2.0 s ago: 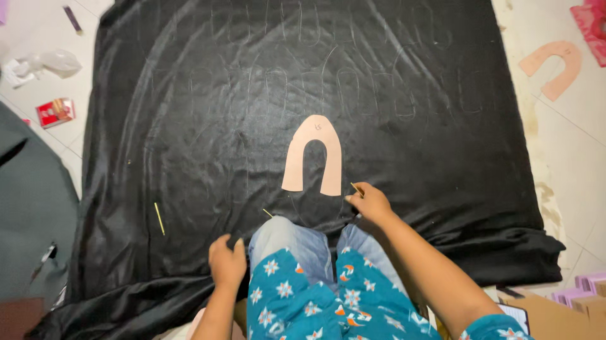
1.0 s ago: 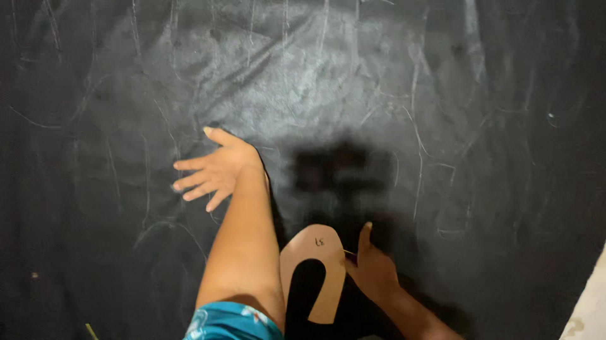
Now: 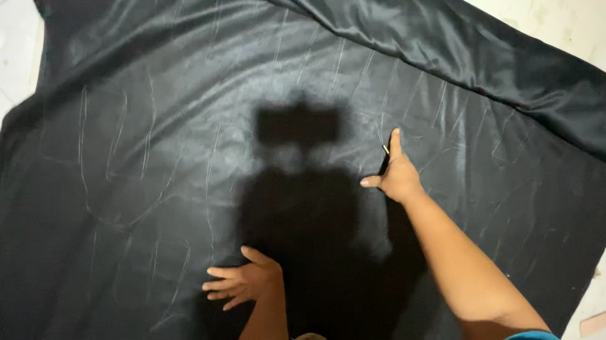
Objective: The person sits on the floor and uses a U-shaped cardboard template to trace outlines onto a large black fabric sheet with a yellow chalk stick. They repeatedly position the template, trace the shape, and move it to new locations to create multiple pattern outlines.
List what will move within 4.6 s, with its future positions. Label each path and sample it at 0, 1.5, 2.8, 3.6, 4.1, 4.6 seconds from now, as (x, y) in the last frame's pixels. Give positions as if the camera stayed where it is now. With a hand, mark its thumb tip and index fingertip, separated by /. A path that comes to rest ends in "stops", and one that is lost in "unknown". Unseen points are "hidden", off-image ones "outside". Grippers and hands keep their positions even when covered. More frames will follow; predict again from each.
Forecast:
large black fabric sheet: (294, 208) (185, 164) (169, 231) (298, 176) (370, 151) (367, 162)
yellow chalk stick: (385, 149) hidden outside outside outside outside
left hand: (241, 241)/(200, 271) (176, 142)/(169, 193) (189, 129)/(188, 180) (256, 114)/(249, 150) (527, 27)/(516, 85) (494, 42)/(470, 77)
right hand: (359, 184)/(402, 123) (281, 52)/(293, 37) outside outside outside outside

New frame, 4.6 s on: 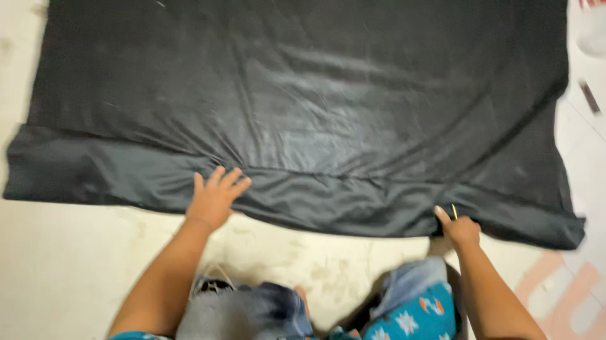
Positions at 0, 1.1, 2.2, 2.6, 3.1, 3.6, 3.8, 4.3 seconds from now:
large black fabric sheet: (303, 104) (337, 90) (322, 106) (322, 143) (321, 148) (324, 146) (341, 139) (348, 153)
yellow chalk stick: (454, 212) (429, 179) (434, 230) (437, 262) (436, 261) (503, 235) (543, 263) (553, 267)
left hand: (234, 212)/(248, 179) (245, 177)/(239, 143) (199, 210)/(202, 209) (209, 272)/(201, 260) (90, 227)/(93, 242) (143, 243)/(102, 253) (183, 240)/(147, 237) (213, 268)/(205, 238)
right hand: (430, 205)/(457, 227) (443, 178)/(435, 151) (441, 227)/(445, 230) (445, 277)/(450, 269) (436, 275)/(447, 267) (510, 239)/(515, 235) (535, 241)/(538, 261) (517, 262)/(539, 266)

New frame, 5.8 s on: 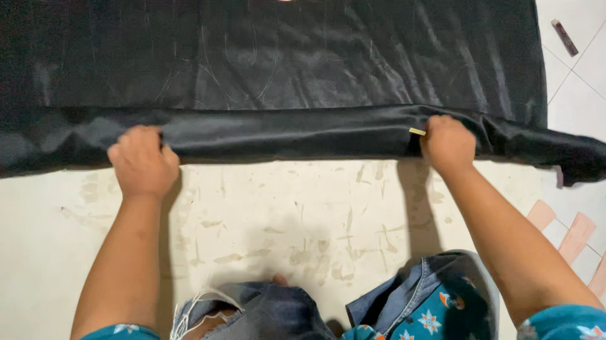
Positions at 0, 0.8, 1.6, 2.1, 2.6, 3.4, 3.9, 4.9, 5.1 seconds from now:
large black fabric sheet: (284, 76) (282, 97) (276, 128) (275, 104) (282, 109) (276, 127) (277, 127) (294, 132) (294, 136)
yellow chalk stick: (418, 132) (430, 198) (429, 254) (426, 167) (427, 184) (426, 228) (447, 215) (469, 208) (451, 180)
left hand: (167, 154)/(154, 131) (173, 212)/(174, 194) (95, 281)/(86, 299) (85, 198)/(36, 201) (127, 208)/(109, 213) (24, 261)/(37, 270) (68, 277)/(69, 274) unknown
right hand: (426, 136)/(432, 129) (437, 192)/(437, 193) (437, 254)/(432, 248) (433, 171)/(432, 161) (441, 185)/(437, 168) (429, 244)/(440, 236) (446, 226)/(440, 217) (466, 219)/(468, 216) (453, 185)/(454, 185)

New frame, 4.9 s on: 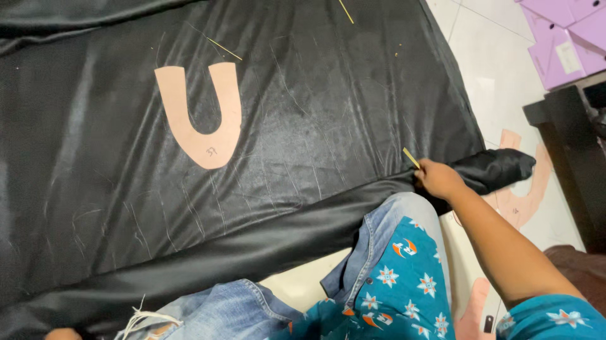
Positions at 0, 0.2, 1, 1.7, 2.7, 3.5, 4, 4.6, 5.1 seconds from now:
large black fabric sheet: (241, 137) (241, 141) (241, 141) (160, 132) (147, 123) (196, 88) (257, 142) (257, 142) (256, 81)
yellow chalk stick: (412, 159) (387, 137) (324, 100) outside outside outside (273, 3) (399, 27) (428, 13)
right hand: (411, 170)/(414, 167) (390, 141)/(392, 141) (312, 100)/(320, 97) outside outside outside outside (394, 21)/(400, 10) (416, 12)/(431, 15)

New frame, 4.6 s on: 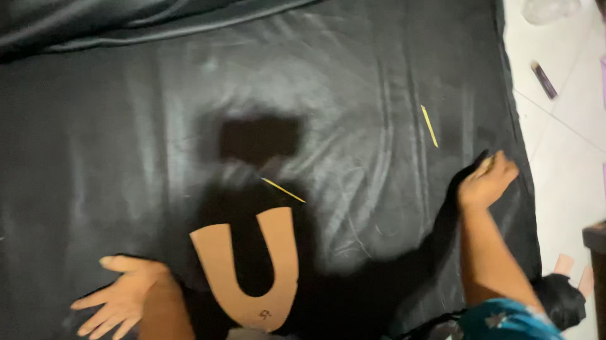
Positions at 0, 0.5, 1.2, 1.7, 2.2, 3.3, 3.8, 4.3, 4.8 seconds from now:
large black fabric sheet: (270, 165) (297, 166) (283, 177) (242, 226) (189, 238) (134, 304) outside stops
yellow chalk stick: (490, 164) (515, 125) (527, 132) (260, 326) (271, 312) (266, 310) (265, 311) (258, 315) outside
right hand: (486, 155)/(496, 142) (501, 122)/(516, 126) (523, 126)/(526, 120) (269, 311)/(252, 293) (272, 308)/(253, 290) (273, 307)/(255, 285) (277, 304)/(253, 286) (264, 320)/(253, 290) outside/(253, 332)

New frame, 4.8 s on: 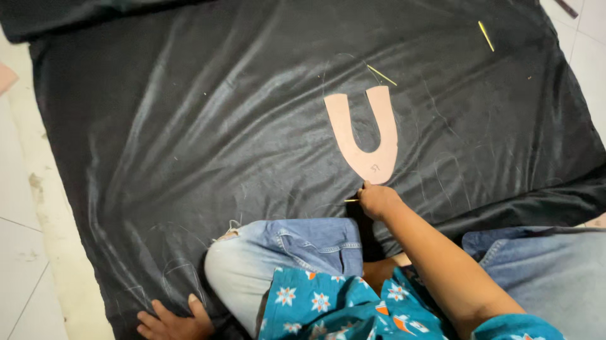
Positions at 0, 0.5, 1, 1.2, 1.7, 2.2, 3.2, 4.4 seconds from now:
large black fabric sheet: (312, 127) (312, 127) (312, 127) (312, 127) (292, 101) (284, 125) (305, 145) (305, 145)
pink U-shaped cardboard template: (367, 156) (367, 156) (367, 156) (367, 156) (367, 156) (367, 156) (367, 156) (410, 150)
yellow chalk stick: (351, 200) (334, 195) (337, 180) (335, 136) (320, 78) (306, 55) (378, 131) (446, 127)
left hand: (190, 288)/(147, 298) (197, 292)/(152, 296) (182, 290)/(152, 293) (159, 249)/(138, 252) (232, 104)/(209, 87) (219, 81)/(192, 65) (277, 118)/(269, 93) (347, 227)/(330, 228)
right hand: (362, 199)/(361, 196) (346, 195)/(350, 196) (346, 186)/(350, 184) (340, 137)/(332, 132) (320, 77)/(315, 56) (309, 55)/(304, 37) (369, 129)/(379, 115) (430, 132)/(430, 134)

